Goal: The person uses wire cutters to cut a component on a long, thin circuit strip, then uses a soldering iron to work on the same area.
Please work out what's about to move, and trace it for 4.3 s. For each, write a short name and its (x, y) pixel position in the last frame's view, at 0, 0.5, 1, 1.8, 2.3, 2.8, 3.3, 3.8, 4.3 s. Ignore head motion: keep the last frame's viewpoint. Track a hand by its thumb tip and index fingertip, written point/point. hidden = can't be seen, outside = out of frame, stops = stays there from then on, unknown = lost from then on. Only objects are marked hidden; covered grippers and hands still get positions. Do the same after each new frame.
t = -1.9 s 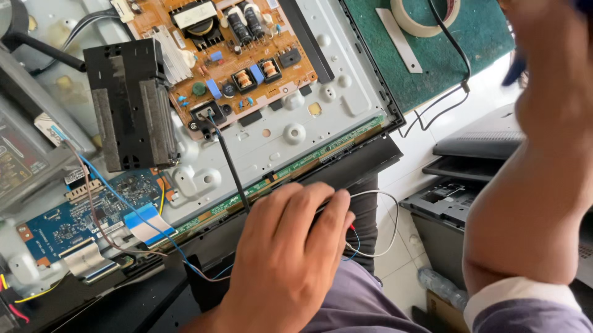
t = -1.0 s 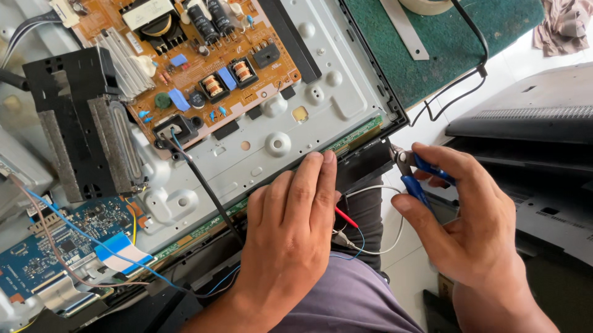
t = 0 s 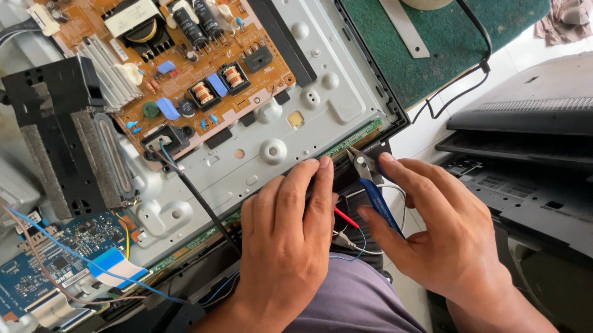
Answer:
blue-handled wire cutters: (375, 186) (414, 162) (398, 155) (385, 153) (384, 151) (384, 151) stops
left hand: (336, 197)/(327, 164) (349, 189)/(328, 166) (317, 159)/(329, 167) (322, 154)/(320, 184) stops
right hand: (368, 210)/(385, 166) (399, 175)/(414, 139) (391, 164)/(391, 136) (384, 164)/(382, 136) (385, 155)/(384, 134) (386, 159)/(383, 136) (389, 161)/(384, 135) (389, 164)/(385, 133) (387, 161)/(384, 129)

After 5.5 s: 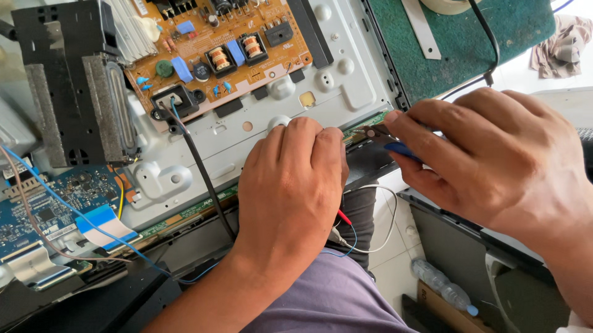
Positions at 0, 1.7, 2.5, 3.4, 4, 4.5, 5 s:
blue-handled wire cutters: (397, 142) (466, 76) hidden (504, 24) stops
red test probe with blue lead: (345, 217) (345, 217) (345, 217) (424, 264) (413, 167) (405, 167) (400, 168)
left hand: (328, 137)/(326, 166) (387, 214)/(378, 193) (299, 301)/(302, 291) (307, 222)/(305, 213) (335, 149)/(336, 144) stops
right hand: (393, 156)/(394, 124) (446, 92)/(440, 55) unknown

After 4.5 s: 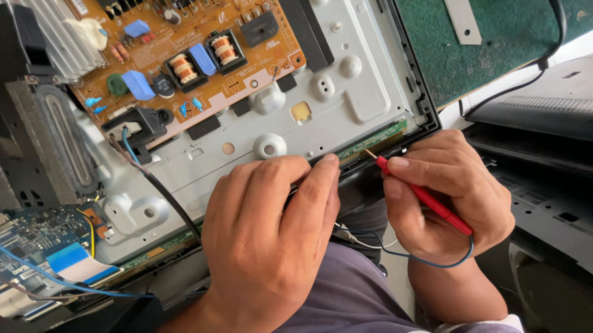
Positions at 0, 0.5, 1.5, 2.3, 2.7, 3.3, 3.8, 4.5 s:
red test probe with blue lead: (423, 194) (416, 194) (417, 191) (418, 194) (418, 194) (408, 202) stops
right hand: (389, 174)/(398, 170) (382, 169)/(393, 168) (383, 166)/(391, 167) (385, 166)/(391, 167) (386, 166)/(392, 168) (383, 174)/(388, 174) stops

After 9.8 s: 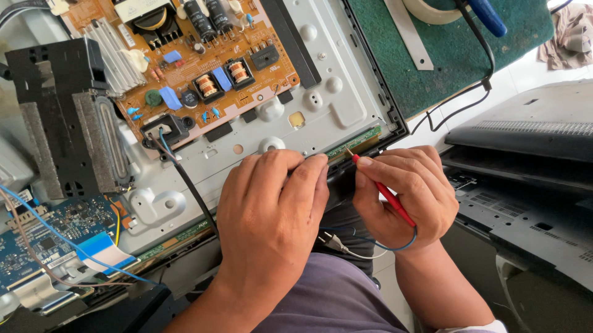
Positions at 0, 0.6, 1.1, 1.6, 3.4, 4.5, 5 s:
red test probe with blue lead: (385, 191) (382, 191) (383, 191) (384, 190) hidden (496, 82) (454, 263)
right hand: (360, 167)/(363, 170) (360, 168)/(363, 172) (360, 167)/(363, 171) (362, 166)/(365, 170) (355, 218)/(355, 221) (461, 85)/(466, 80) (462, 252)/(432, 226)

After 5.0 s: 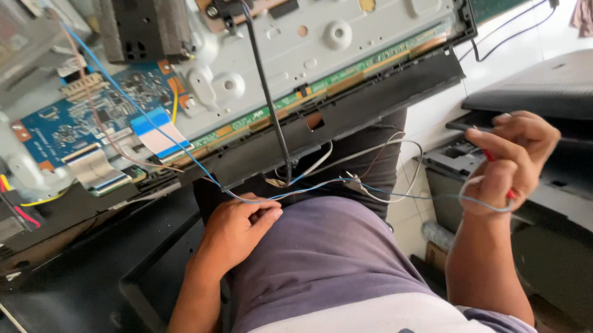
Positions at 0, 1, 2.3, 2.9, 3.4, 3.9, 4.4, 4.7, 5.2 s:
red test probe with blue lead: (498, 169) (405, 155) outside outside outside outside outside outside outside
black test probe with brown lead: hidden (331, 211) outside outside outside outside outside hidden hidden
left hand: (279, 215)/(282, 214) (348, 251)/(361, 230) outside outside outside outside outside outside outside
right hand: (509, 157)/(477, 137) (386, 155)/(382, 148) outside outside outside outside outside outside outside

